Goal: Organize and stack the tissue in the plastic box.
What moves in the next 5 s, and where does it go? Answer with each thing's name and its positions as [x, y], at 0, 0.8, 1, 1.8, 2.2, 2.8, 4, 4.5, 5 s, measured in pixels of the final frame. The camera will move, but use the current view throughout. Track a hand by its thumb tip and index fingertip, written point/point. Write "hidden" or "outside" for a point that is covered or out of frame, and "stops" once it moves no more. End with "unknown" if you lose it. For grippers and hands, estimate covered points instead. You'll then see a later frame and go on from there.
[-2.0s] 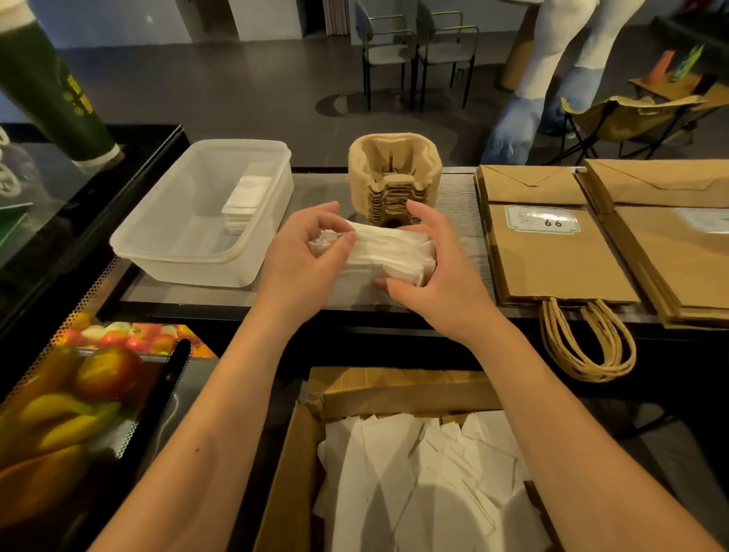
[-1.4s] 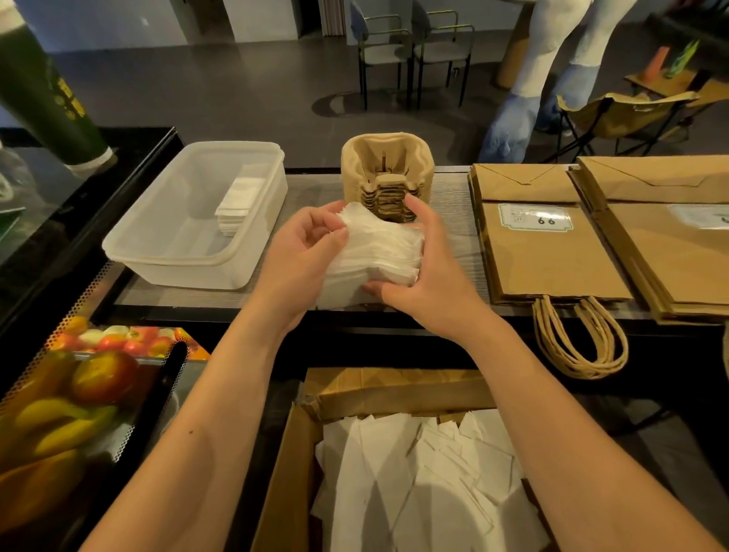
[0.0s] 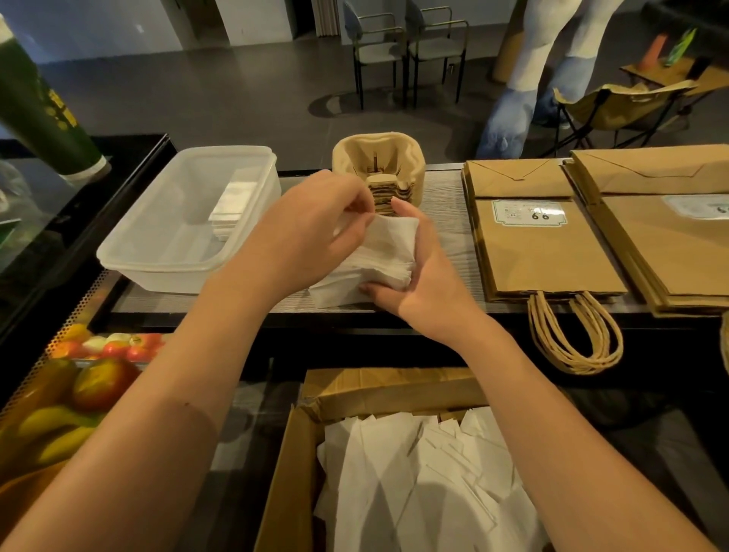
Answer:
squared stack of white tissues: [374, 259] [370, 249] [374, 252] [361, 254] [363, 251] [359, 250] [368, 222] [356, 213] [376, 250]
left hand: [368, 216]/[370, 212] [362, 266]/[356, 259] [361, 266]/[351, 224] [349, 280]/[346, 203] [339, 282]/[336, 203] [331, 272]/[344, 195] [357, 261]/[320, 234] [374, 228]/[354, 190] [375, 280]/[375, 220]
right hand: [362, 289]/[391, 201] [352, 274]/[377, 207] [362, 289]/[381, 208] [364, 281]/[381, 199] [366, 285]/[383, 206] [355, 284]/[375, 209] [374, 233]/[406, 211] [357, 273]/[389, 223] [363, 279]/[379, 228]

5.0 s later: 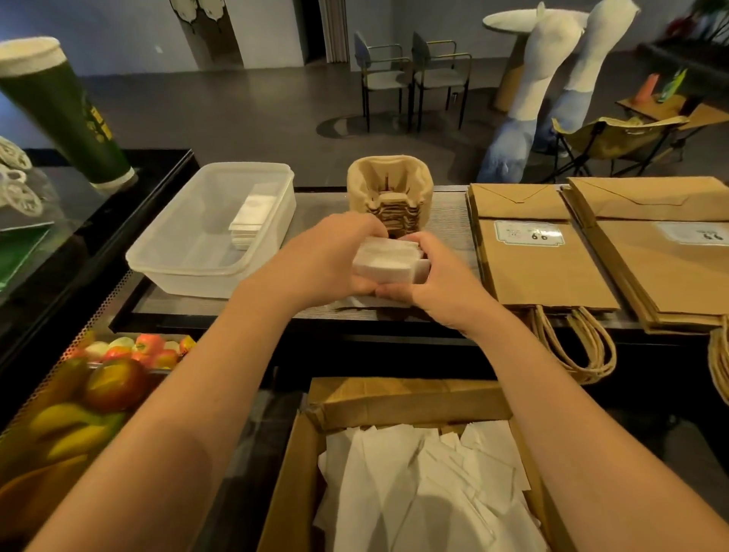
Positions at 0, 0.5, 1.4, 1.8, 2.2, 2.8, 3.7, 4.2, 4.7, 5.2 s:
squared stack of white tissues: [387, 262] [372, 250] [378, 261] [384, 258] [371, 257] [369, 256] [397, 246] [386, 264] [390, 256] [380, 267]
left hand: [386, 289]/[387, 234] [359, 271]/[331, 196] [374, 306]/[400, 232] [357, 285]/[369, 220] [345, 254]/[337, 218] [436, 238]/[429, 234] [388, 223]/[390, 220] [369, 271]/[375, 257] [374, 279]/[375, 261] [379, 238]/[380, 234]
right hand: [375, 288]/[390, 242] [365, 279]/[389, 215] [367, 290]/[401, 208] [376, 286]/[402, 216] [378, 284]/[403, 217] [379, 275]/[418, 210] [374, 275]/[400, 220] [371, 280]/[385, 239] [370, 260]/[386, 225] [369, 282]/[387, 225]

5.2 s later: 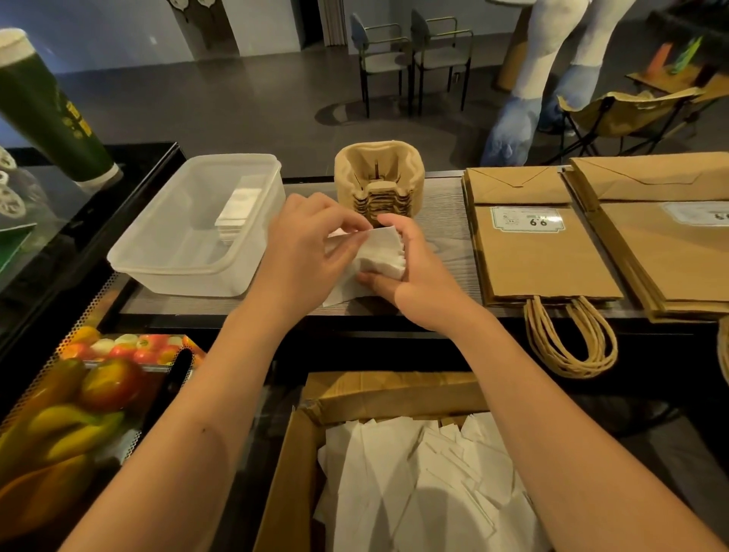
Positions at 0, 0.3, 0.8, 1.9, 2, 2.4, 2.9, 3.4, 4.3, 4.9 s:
squared stack of white tissues: [369, 259] [367, 259] [359, 250] [358, 250] [357, 250] [352, 252] [354, 255] [355, 256] [250, 238] [160, 193]
left hand: [365, 230]/[367, 225] [364, 230]/[366, 230] [350, 276]/[360, 262] [357, 302]/[381, 233] [364, 303]/[392, 232] [331, 284]/[308, 206] [333, 279]/[322, 205] [338, 285]/[328, 208] [278, 283]/[287, 203] [181, 237]/[138, 188]
right hand: [358, 276]/[376, 215] [357, 277]/[378, 213] [363, 253]/[378, 214] [354, 278]/[376, 207] [354, 276]/[379, 202] [353, 285]/[373, 209] [352, 284]/[372, 207] [352, 289]/[375, 213] [265, 273]/[261, 208] [183, 185]/[191, 171]

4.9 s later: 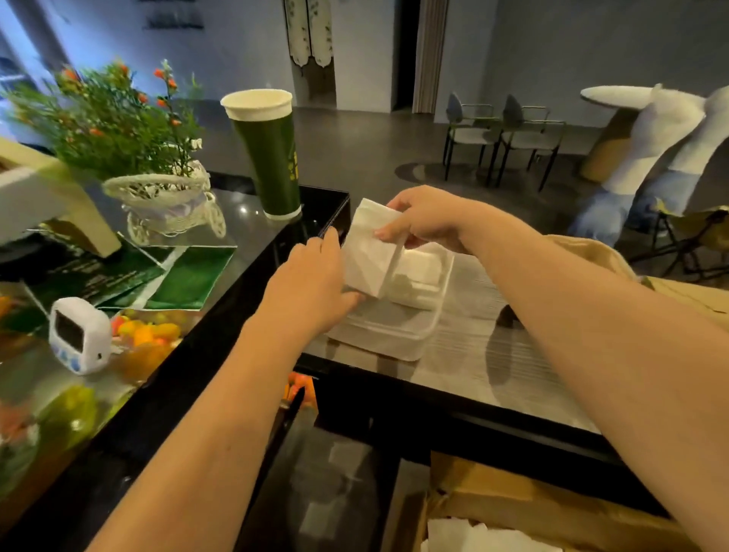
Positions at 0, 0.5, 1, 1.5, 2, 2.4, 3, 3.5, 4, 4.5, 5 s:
squared stack of white tissues: [371, 248] [364, 257] [357, 270] [372, 269] [384, 262] [389, 253] [396, 246] [384, 269] stops
left hand: [369, 290]/[337, 235] [377, 312]/[341, 202] [375, 285]/[319, 194] [371, 304]/[374, 254] [372, 278]/[381, 239] [368, 298]/[394, 233] [394, 280]/[394, 226] [596, 436]/[612, 391] outside outside outside
right hand: [381, 241]/[383, 227] [366, 240]/[359, 243] [366, 255]/[358, 254] [379, 243]/[376, 223] [439, 249]/[430, 225] [409, 278]/[407, 254] [404, 262]/[398, 238] [566, 417]/[557, 435] outside outside outside

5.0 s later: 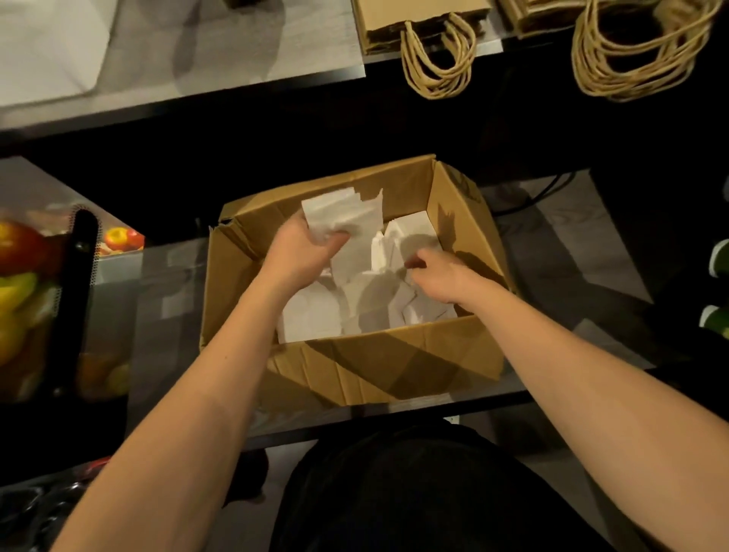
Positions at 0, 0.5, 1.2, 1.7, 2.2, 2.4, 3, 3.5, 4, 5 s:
loose bunch of white tissues: [344, 225] [361, 169] [328, 192] [372, 192] [368, 178] [356, 167] [299, 133] [358, 178] [367, 186] [361, 196]
left hand: [348, 233]/[331, 222] [349, 163]/[343, 149] [312, 173]/[319, 169] [382, 168]/[354, 144] [342, 113]/[344, 144] [323, 103]/[327, 112] [288, 96]/[275, 78] [352, 145]/[336, 133] [386, 168]/[359, 149] [356, 155]/[333, 122]
right hand: [409, 269]/[404, 263] [395, 152]/[368, 169] [425, 144]/[427, 140] [415, 141]/[362, 164] [386, 170]/[354, 169] [393, 168]/[363, 166] [387, 183]/[368, 182] [388, 166]/[363, 163] [388, 149]/[347, 159] [412, 138]/[353, 164]

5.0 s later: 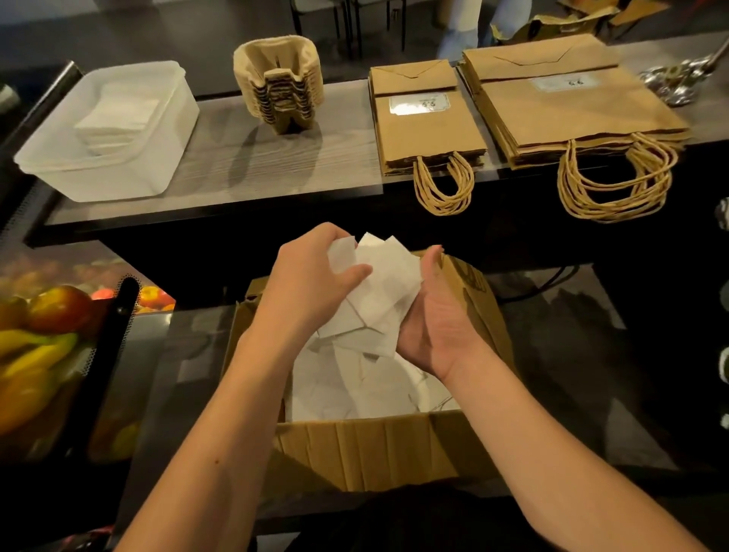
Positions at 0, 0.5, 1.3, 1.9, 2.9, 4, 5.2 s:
loose bunch of white tissues: [374, 291] [377, 299] [408, 288] [422, 340] [437, 336] [398, 285] [413, 286]
left hand: [371, 258]/[353, 230] [404, 253]/[390, 210] [365, 277]/[365, 261] [352, 337]/[350, 328] [370, 341]/[366, 335] [369, 267]/[374, 264] [387, 284]/[376, 266]
right hand: [419, 248]/[368, 260] [407, 254]/[359, 264] [407, 280]/[388, 270] [416, 325]/[408, 318] [426, 330]/[427, 324] [409, 297]/[386, 288] [449, 269]/[410, 263]

